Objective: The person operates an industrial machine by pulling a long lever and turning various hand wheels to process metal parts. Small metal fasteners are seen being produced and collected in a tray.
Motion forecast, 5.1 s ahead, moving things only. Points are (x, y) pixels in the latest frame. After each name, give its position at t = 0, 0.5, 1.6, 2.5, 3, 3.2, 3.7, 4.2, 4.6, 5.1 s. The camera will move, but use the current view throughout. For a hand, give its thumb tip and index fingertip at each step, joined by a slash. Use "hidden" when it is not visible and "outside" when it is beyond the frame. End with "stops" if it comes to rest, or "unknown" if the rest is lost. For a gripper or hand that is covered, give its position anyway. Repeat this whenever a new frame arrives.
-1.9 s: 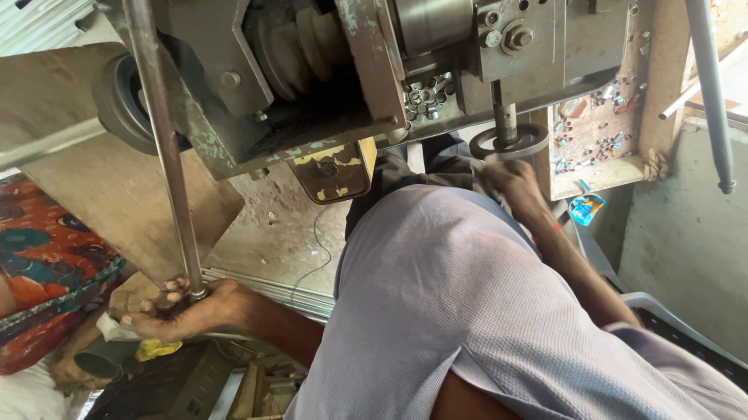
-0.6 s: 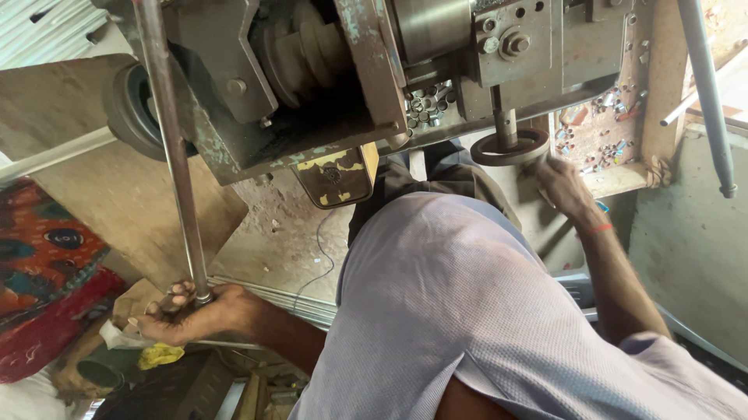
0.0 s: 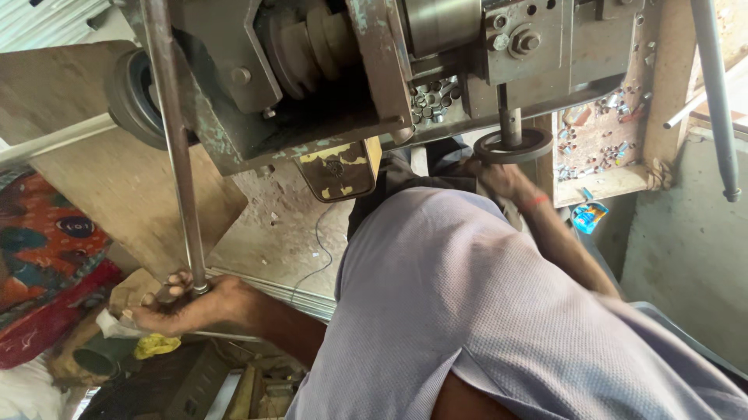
right hand: (488, 169)/(481, 161) (504, 155)/(496, 169) (497, 151)/(492, 153) (514, 161)/(505, 152) (562, 138)/(526, 145) (572, 127)/(528, 135) (571, 128)/(530, 137) (489, 159)/(489, 158) (492, 163)/(491, 165) (512, 159)/(506, 153)

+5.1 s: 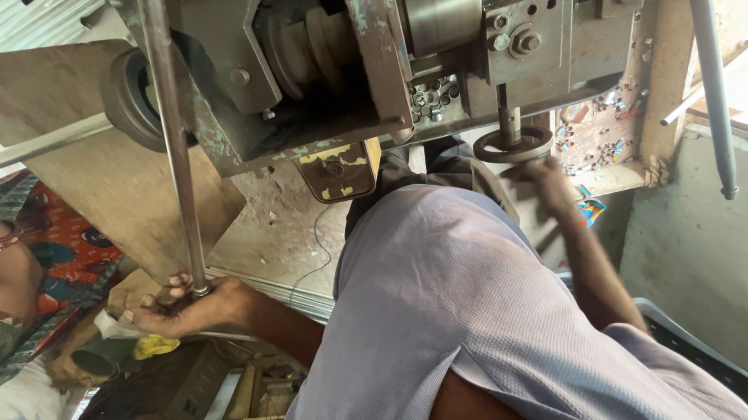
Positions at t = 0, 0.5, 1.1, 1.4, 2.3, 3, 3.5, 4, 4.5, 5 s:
left hand: (131, 315)/(142, 298) (134, 316)/(150, 298) (134, 314)/(150, 297) (135, 317)/(150, 299) (134, 317)/(147, 299) (163, 313)/(118, 332) (145, 340)/(120, 330) (136, 317)/(139, 297) (158, 320)/(163, 298) (136, 316)/(142, 298)
right hand: (512, 156)/(505, 150) (558, 139)/(526, 144) (556, 136)/(523, 151) (491, 153)/(493, 161) (503, 160)/(503, 151) (567, 132)/(530, 133) (575, 125)/(534, 150) (498, 153)/(496, 148) (502, 148)/(505, 138) (515, 149)/(509, 142)

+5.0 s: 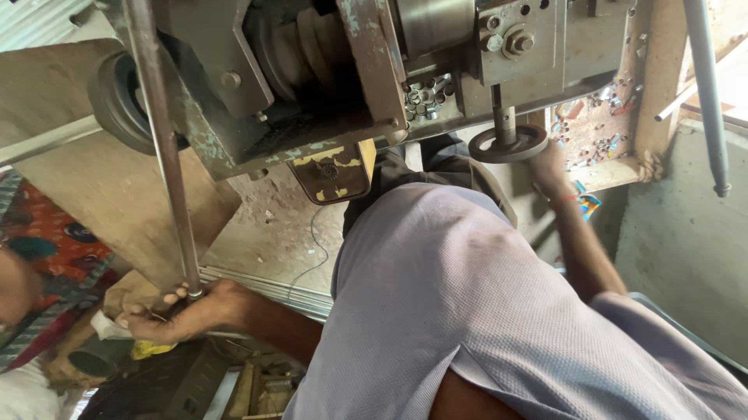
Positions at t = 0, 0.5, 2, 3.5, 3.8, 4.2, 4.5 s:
left hand: (130, 322)/(137, 303) (131, 321)/(139, 301) (146, 329)/(147, 304) (132, 321)/(143, 301) (131, 322)/(134, 303) (135, 327)/(143, 306) (139, 328)/(146, 307)
right hand: (511, 150)/(504, 142) (569, 130)/(528, 132) (498, 150)/(495, 139) (572, 129)/(528, 137) (470, 157)/(476, 158) (493, 173)/(488, 173) (501, 151)/(496, 143)

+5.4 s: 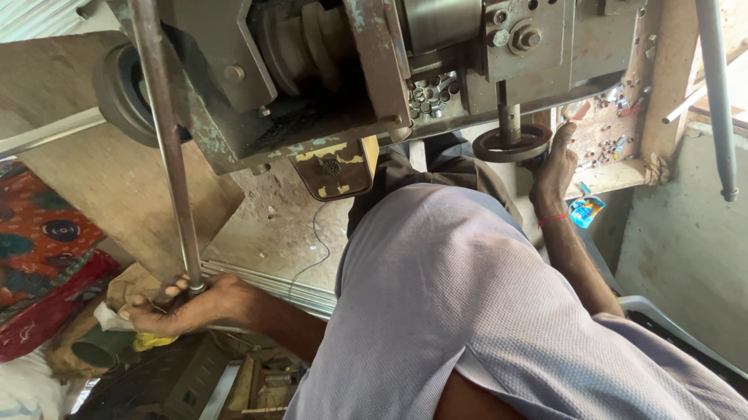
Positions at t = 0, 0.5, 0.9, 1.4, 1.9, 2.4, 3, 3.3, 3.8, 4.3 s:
right hand: (576, 127)/(531, 130) (569, 129)/(531, 150) (506, 149)/(504, 150) (501, 146)/(493, 138) (511, 148)/(502, 142) (576, 125)/(531, 128) (557, 138)/(525, 161) (506, 147)/(505, 145) (506, 147)/(503, 133) (513, 147)/(506, 138)

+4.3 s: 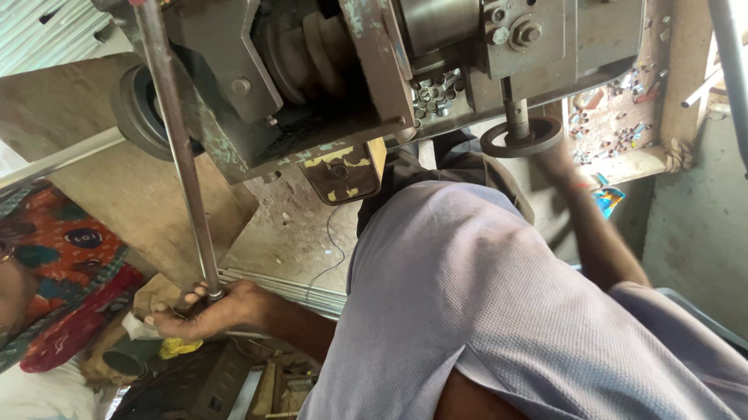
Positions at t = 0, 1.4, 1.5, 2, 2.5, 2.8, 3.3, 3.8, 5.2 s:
right hand: (521, 143)/(514, 135) (503, 149)/(502, 147) (535, 149)/(527, 146) (514, 145)/(514, 134) (504, 150)/(506, 147) (566, 131)/(533, 136) (588, 117)/(540, 130) (491, 154)/(494, 154) (527, 144)/(510, 161)

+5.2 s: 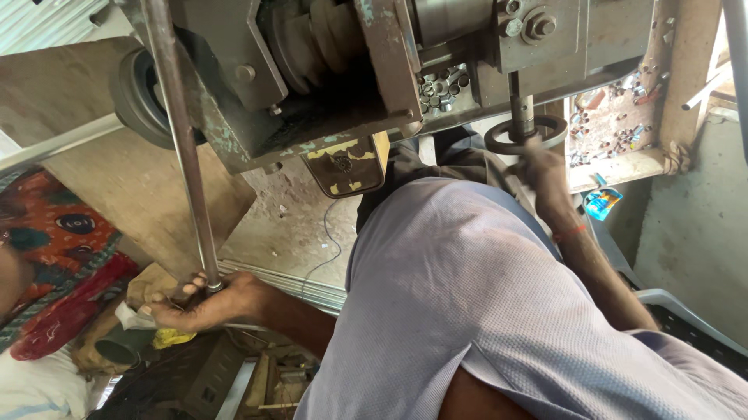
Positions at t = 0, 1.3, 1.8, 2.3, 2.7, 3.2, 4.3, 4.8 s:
long steel lever: (183, 139) (187, 140) (184, 140) (183, 140) (187, 139) (185, 138) (197, 142) (201, 143)
left hand: (151, 311)/(162, 295) (156, 311)/(159, 295) (154, 310)/(162, 296) (153, 312)/(154, 294) (153, 310)/(152, 293) (153, 310)/(156, 293) (175, 314)/(170, 297) (184, 312)/(189, 290)
right hand: (532, 140)/(514, 157) (531, 160)/(520, 160) (498, 152)/(501, 155) (507, 145)/(502, 155) (596, 116)/(543, 126) (521, 139)/(515, 159) (485, 153)/(488, 149) (490, 150)/(491, 140)

